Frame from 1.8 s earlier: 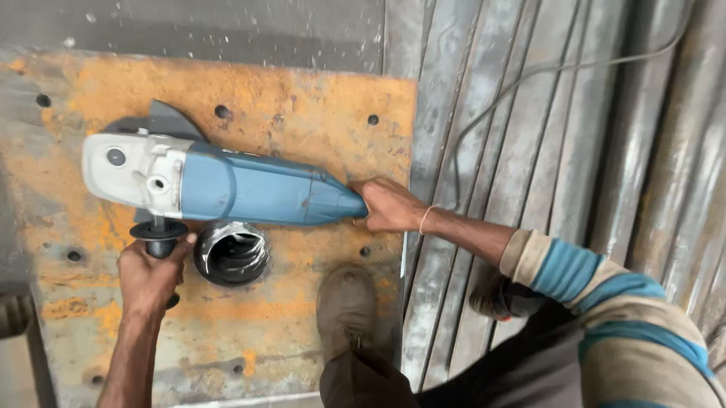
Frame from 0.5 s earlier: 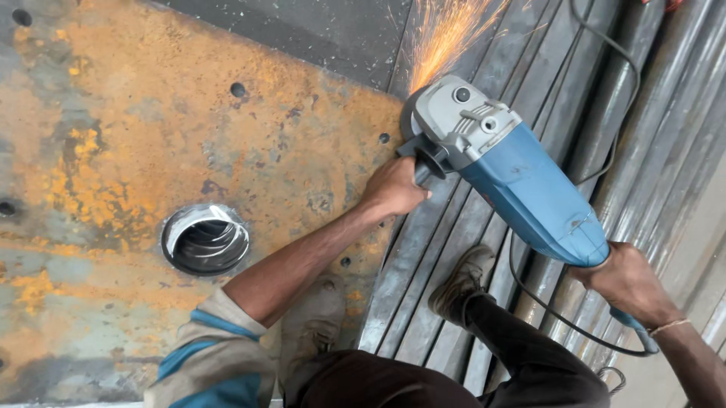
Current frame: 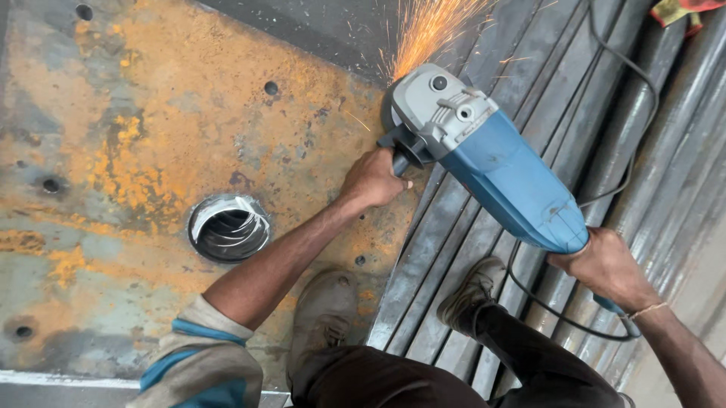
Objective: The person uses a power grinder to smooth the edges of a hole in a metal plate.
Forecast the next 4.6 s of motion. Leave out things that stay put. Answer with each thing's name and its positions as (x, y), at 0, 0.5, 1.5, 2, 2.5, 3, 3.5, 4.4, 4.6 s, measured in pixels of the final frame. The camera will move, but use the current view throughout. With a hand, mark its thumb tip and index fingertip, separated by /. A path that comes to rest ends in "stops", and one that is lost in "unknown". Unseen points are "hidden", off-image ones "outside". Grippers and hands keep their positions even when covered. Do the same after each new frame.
blue and grey angle grinder: (497, 165) (520, 177) (532, 208) (534, 194) (516, 194) (515, 215) (522, 193) (457, 141) (503, 166)
left hand: (413, 187)/(397, 172) (434, 198)/(420, 182) (449, 210)/(435, 192) (448, 197)/(434, 178) (434, 197)/(423, 170) (437, 211)/(420, 195) (431, 192)/(427, 172) (368, 169)/(355, 151) (410, 182)/(396, 157)
right hand: (558, 260)/(574, 257) (581, 270)/(602, 269) (573, 300)/(588, 304) (577, 293)/(592, 297) (557, 292)/(572, 297) (537, 322)/(546, 328) (559, 292)/(573, 297) (528, 240)/(543, 234) (564, 264)/(582, 264)

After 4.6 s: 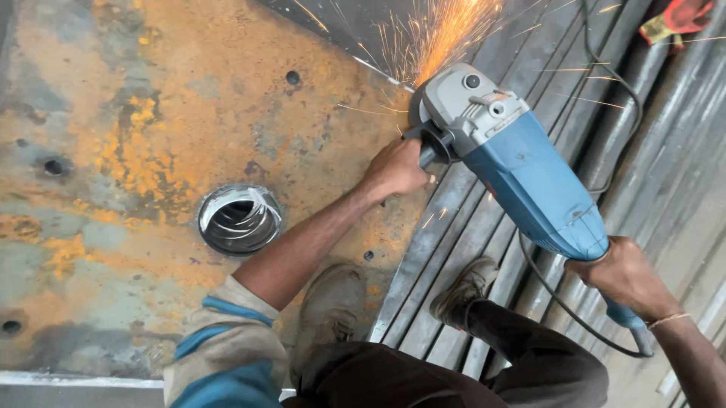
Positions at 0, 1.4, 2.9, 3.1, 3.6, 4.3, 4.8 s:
blue and grey angle grinder: (520, 167) (430, 91) (523, 166) (499, 148) (520, 181) (518, 240) (508, 240)
left hand: (428, 178)/(414, 153) (338, 134)/(324, 115) (419, 174)/(415, 157) (407, 165)/(396, 143) (430, 189)/(424, 166) (446, 221)/(438, 197) (435, 230)/(438, 197)
right hand: (572, 264)/(588, 264) (515, 200)/(535, 198) (576, 267)/(592, 272) (553, 254)/(570, 256) (558, 282)/(566, 281) (541, 337)/(547, 344) (540, 335)/(548, 341)

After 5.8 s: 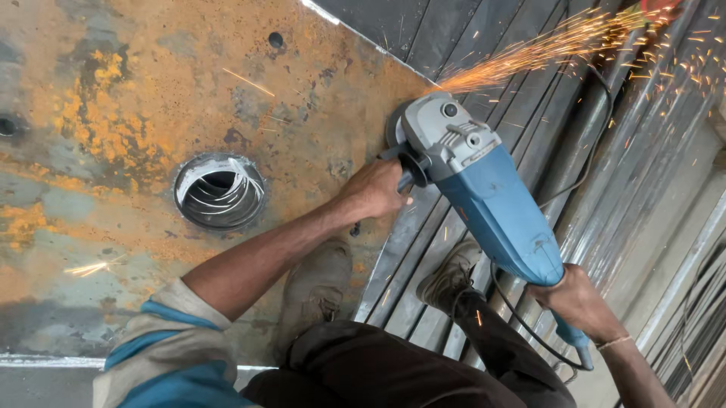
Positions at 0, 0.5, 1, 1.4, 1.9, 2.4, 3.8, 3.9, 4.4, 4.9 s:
blue and grey angle grinder: (488, 197) (488, 197) (494, 198) (509, 208) (482, 109) (449, 102) (412, 61) (394, 52) (401, 61) (403, 59)
left hand: (410, 208)/(399, 186) (413, 204)/(408, 174) (416, 205)/(412, 177) (430, 211)/(425, 183) (401, 144)/(386, 115) (360, 137)/(343, 116) (311, 92)/(293, 72) (296, 90)/(279, 72) (298, 97)/(285, 78) (301, 92)/(286, 72)
right hand: (531, 293)/(544, 299) (534, 290)/(548, 299) (541, 295)/(555, 301) (553, 303)/(569, 310) (550, 206)/(553, 203) (518, 188)/(530, 181) (493, 163)/(516, 166) (481, 156)/(502, 156) (484, 166)/(505, 168) (484, 169)/(506, 178)

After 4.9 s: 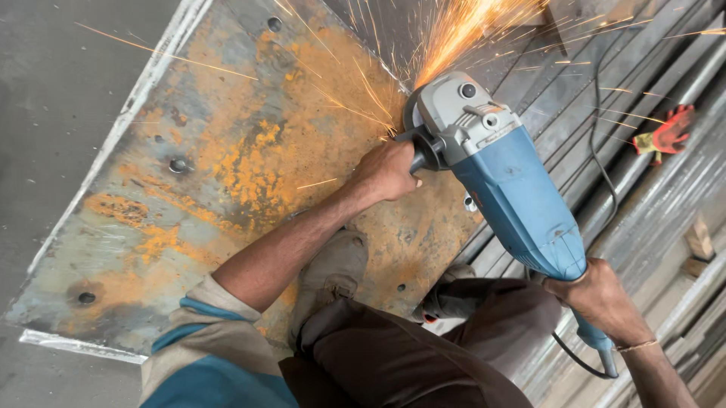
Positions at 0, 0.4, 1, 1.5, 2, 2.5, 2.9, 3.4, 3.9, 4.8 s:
blue and grey angle grinder: (506, 181) (476, 148) (476, 152) (494, 161) (458, 108) (436, 70) (422, 43) (397, 8) (410, 14) (415, 31)
left hand: (417, 183)/(406, 162) (386, 158)/(374, 137) (387, 163)/(379, 136) (400, 172)/(389, 149) (362, 138)/(350, 117) (336, 113)/(325, 92) (306, 91)/(302, 71) (277, 58)/(275, 39) (291, 63)/(286, 37) (301, 75)/(298, 46)
right hand: (547, 280)/(562, 291) (527, 258)/(544, 261) (523, 258)/(538, 264) (544, 262)/(562, 268) (530, 217)/(547, 219) (512, 189)/(530, 192) (513, 166)/(531, 170) (498, 140)/(513, 143) (500, 142)/(513, 144) (498, 163)/(513, 166)

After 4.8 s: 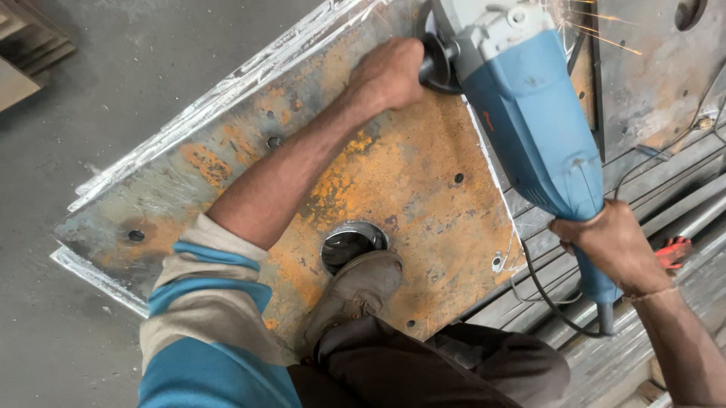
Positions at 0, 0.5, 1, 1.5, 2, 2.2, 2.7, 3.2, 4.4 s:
blue and grey angle grinder: (526, 95) (519, 109) (537, 139) (527, 143) (536, 155) (541, 147) (528, 154) (546, 232) (545, 220)
left hand: (406, 95)/(411, 70) (402, 101)/(405, 84) (417, 128)/(420, 111) (418, 136)/(422, 112) (431, 139)/(435, 120) (431, 133)/(435, 113) (419, 137)/(426, 118) (460, 202)/(462, 184) (460, 191)/(462, 171)
right hand: (558, 229)/(570, 236) (550, 238)/(564, 247) (556, 261)/(570, 271) (550, 263)/(559, 269) (556, 272)/(565, 278) (557, 269)/(568, 273) (543, 274)/(555, 283) (549, 333)/(559, 342) (547, 327)/(554, 333)

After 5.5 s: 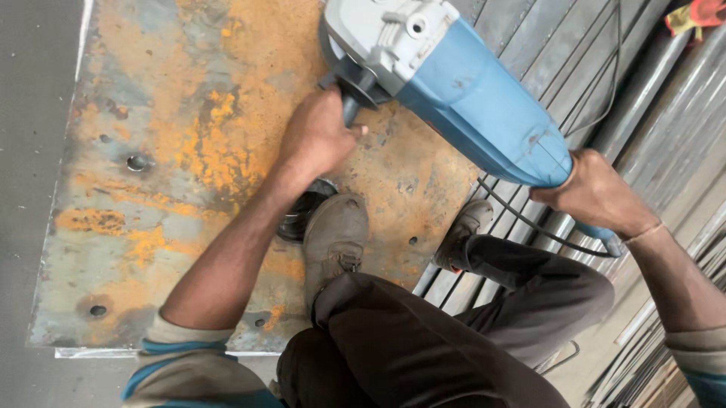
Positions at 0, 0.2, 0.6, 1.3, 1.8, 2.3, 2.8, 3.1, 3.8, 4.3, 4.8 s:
blue and grey angle grinder: (459, 86) (521, 142) (503, 167) (474, 157) (488, 155) (492, 155) (493, 155) (494, 151) (487, 147) (461, 125) (366, 31)
left hand: (364, 134)/(342, 122) (421, 167)/(410, 152) (417, 192)/(397, 171) (391, 187)/(367, 169) (400, 190)/(377, 168) (403, 190)/(380, 166) (399, 183)/(378, 165) (402, 187)/(385, 161) (394, 186)/(373, 162) (362, 168)/(352, 147) (249, 104)/(250, 93)
right hand: (540, 196)/(551, 191) (572, 240)/(586, 237) (562, 257)/(575, 250) (544, 240)/(559, 240) (561, 241)/(573, 236) (564, 239)/(580, 231) (564, 241)/(578, 230) (562, 235)/(579, 232) (562, 236)/(571, 226) (537, 218)/(561, 220) (480, 143)/(514, 135)

